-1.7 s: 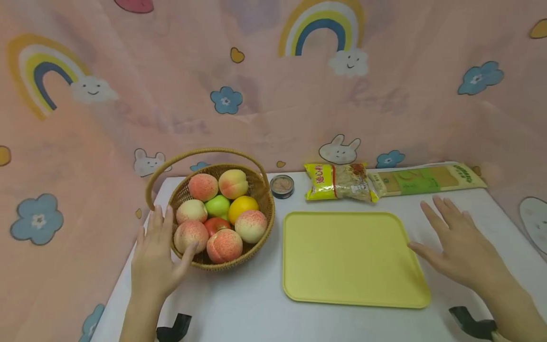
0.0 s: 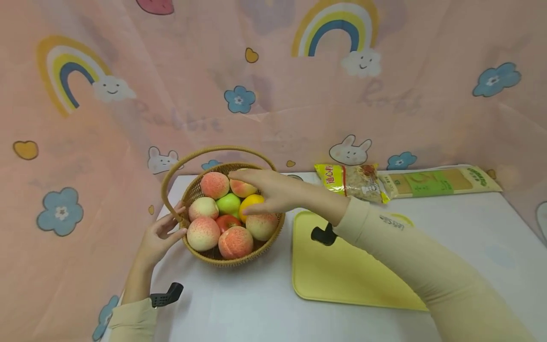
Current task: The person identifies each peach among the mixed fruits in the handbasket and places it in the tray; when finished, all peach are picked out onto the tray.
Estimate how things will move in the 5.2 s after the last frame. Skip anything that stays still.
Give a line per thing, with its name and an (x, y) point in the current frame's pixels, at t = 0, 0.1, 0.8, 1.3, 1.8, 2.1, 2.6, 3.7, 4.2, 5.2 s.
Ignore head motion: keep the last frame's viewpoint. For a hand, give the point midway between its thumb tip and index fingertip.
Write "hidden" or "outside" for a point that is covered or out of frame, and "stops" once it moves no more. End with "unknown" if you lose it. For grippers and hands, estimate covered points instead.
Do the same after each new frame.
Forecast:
pink peach: (215, 185) (215, 185) (215, 185) (214, 185) (213, 184) (212, 185) (205, 181) (244, 193) (303, 202) (312, 217)
right hand: (244, 194) (235, 190) (217, 175) (220, 180) (221, 184) (220, 185) (214, 180) (258, 194) (318, 203) (324, 218)

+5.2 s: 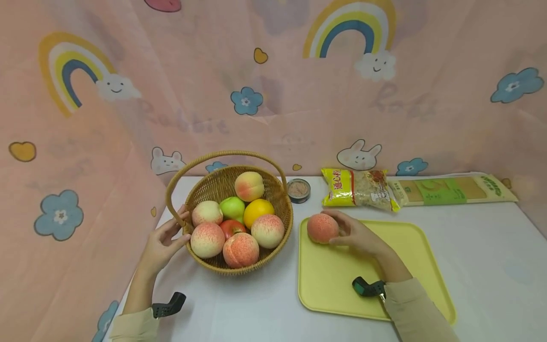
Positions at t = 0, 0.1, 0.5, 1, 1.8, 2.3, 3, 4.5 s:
yellow peach with red blush: (249, 186) (249, 186) (249, 186) (249, 186) (249, 186) (249, 186) (246, 188) (234, 184)
right hand: (332, 225) (332, 226) (334, 220) (330, 210) (265, 193) (246, 185) (242, 180) (237, 181)

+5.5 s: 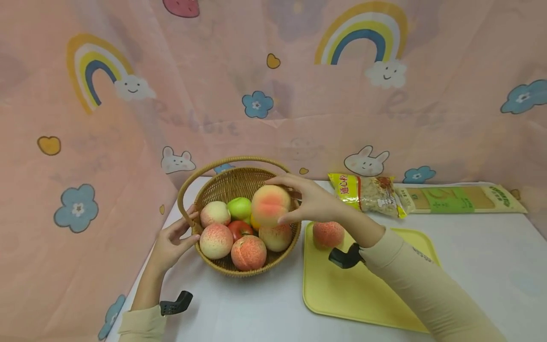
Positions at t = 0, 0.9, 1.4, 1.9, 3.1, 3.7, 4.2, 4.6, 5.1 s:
yellow peach with red blush: (271, 205) (365, 221) (371, 235) stops
right hand: (278, 202) (376, 216) (380, 229) (378, 230) (355, 217) (289, 206) (247, 195) (225, 200) (222, 205)

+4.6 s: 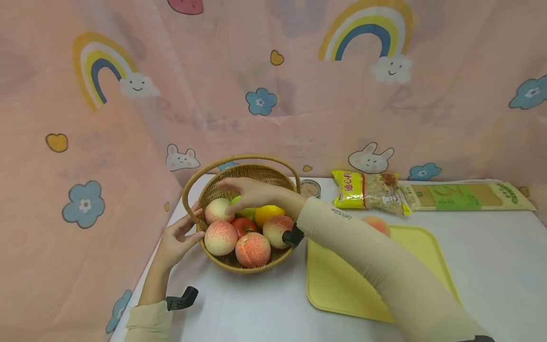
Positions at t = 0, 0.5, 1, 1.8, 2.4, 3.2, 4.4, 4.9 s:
cream and pink speckled peach: (220, 212) (220, 212) (219, 212) (222, 204) (227, 197) (308, 216) (421, 234) (421, 239)
right hand: (229, 198) (226, 202) (224, 208) (229, 201) (237, 193) (318, 214) (428, 233) (429, 238)

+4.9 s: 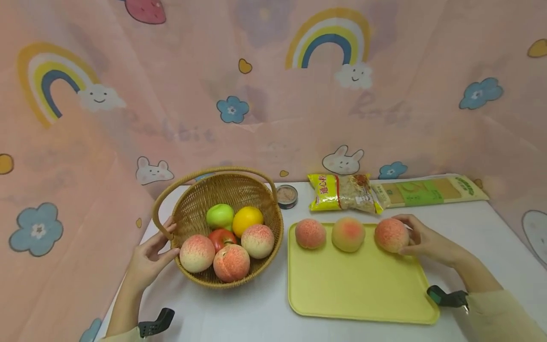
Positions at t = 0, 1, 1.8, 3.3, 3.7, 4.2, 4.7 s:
cream and pink speckled peach: (197, 254) (197, 254) (197, 254) (197, 254) (197, 252) (199, 246) (221, 233)
right hand: (400, 233) (399, 226) (352, 218) (204, 236) (204, 243) (207, 244) (228, 229)

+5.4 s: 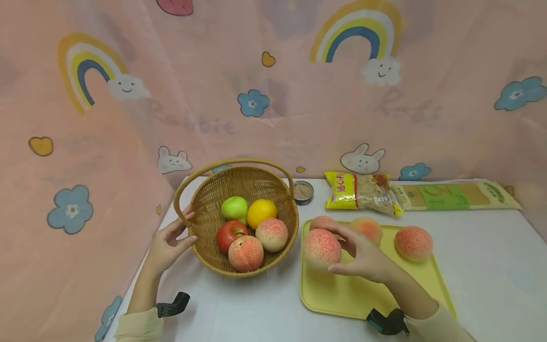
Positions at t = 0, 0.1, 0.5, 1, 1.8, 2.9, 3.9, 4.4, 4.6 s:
cream and pink speckled peach: (322, 249) (325, 254) (327, 272) (327, 276) stops
cream and pink speckled peach: (272, 235) (272, 235) (272, 235) (272, 235) (272, 235) (272, 235) (272, 232) (270, 226) (268, 222)
right hand: (329, 244) (331, 249) (331, 266) (331, 272) (310, 229) (273, 222) (278, 228) (274, 226) (273, 221)

